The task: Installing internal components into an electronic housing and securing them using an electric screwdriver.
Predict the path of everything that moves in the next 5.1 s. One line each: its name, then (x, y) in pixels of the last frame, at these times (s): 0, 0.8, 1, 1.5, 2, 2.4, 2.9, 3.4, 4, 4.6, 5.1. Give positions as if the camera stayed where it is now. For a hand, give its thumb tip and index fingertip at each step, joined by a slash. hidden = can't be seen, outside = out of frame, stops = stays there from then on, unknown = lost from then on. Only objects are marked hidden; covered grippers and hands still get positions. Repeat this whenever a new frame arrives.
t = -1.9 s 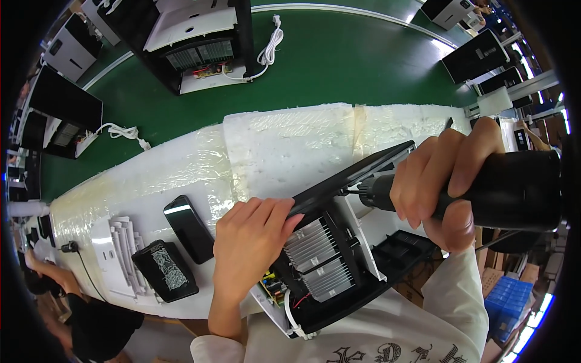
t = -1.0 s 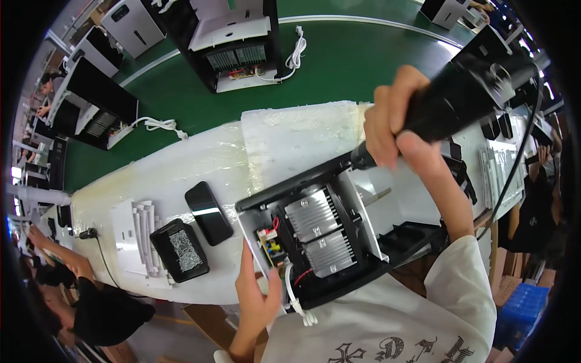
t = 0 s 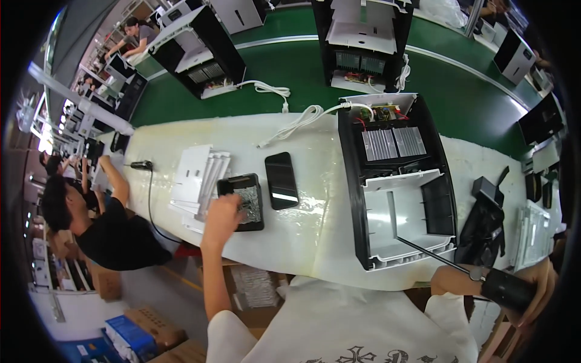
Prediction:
black electric screwdriver: (508, 290) (489, 301) (480, 316) (483, 328) (493, 305) (462, 268) (454, 279) (438, 282) (428, 267) (454, 269) (519, 297)
small silver screw: hidden hidden (313, 239) (332, 236) (380, 245) hidden hidden hidden hidden hidden hidden
left hand: (238, 207)/(238, 203) (258, 195)/(255, 193) (309, 239)/(308, 232) (327, 238)/(332, 232) (242, 207)/(242, 200) (239, 215)/(237, 211) (236, 207)/(237, 204) (263, 213)/(262, 215) (390, 232)/(387, 230) (388, 225)/(387, 222) (380, 215)/(376, 217)
right hand: (510, 323)/(514, 316) (502, 341)/(505, 337) (492, 362)/(497, 358) unknown

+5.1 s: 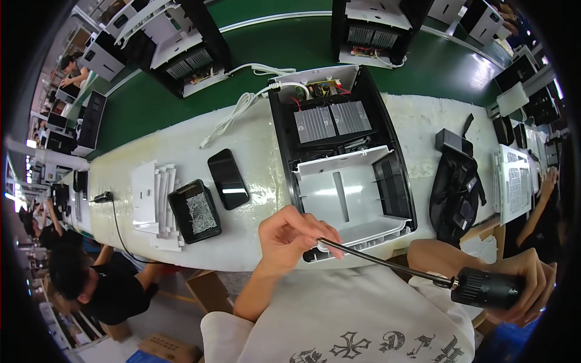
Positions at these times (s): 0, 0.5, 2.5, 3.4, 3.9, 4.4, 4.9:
black and white appliance housing: (341, 159) (341, 159) (339, 161) (343, 159) (339, 160) (335, 156) (354, 39)
black electric screwdriver: (490, 289) (494, 282) (488, 279) (474, 285) (471, 276) (528, 297) (513, 295)
small silver screw: (319, 239) (344, 236) hidden hidden hidden hidden hidden
left hand: (317, 238)/(316, 233) (343, 234)/(344, 231) (361, 253)/(369, 235) (359, 253)/(369, 235) (360, 253)/(369, 235) (355, 253)/(361, 232) outside

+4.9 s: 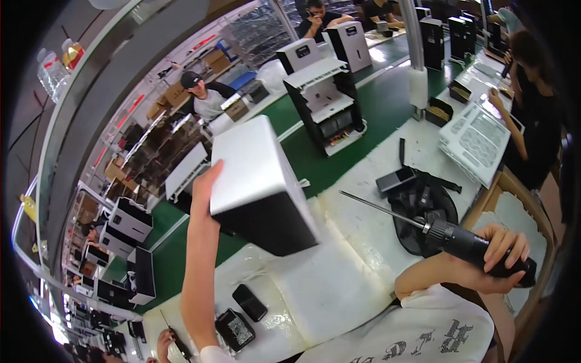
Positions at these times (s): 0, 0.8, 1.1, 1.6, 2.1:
black and white appliance housing: (261, 189) (259, 134) (264, 136) stops
black electric screwdriver: (472, 249) (432, 190) (342, 176) (339, 211) (334, 205)
left hand: (225, 165)/(234, 162) (230, 114)/(233, 115) (291, 225)/(292, 219) (265, 316)/(269, 313) (227, 341)/(225, 336)
right hand: (515, 274)/(518, 255) (472, 195)/(467, 183) (330, 159)/(326, 163) (323, 200)/(329, 189) (342, 214)/(327, 194)

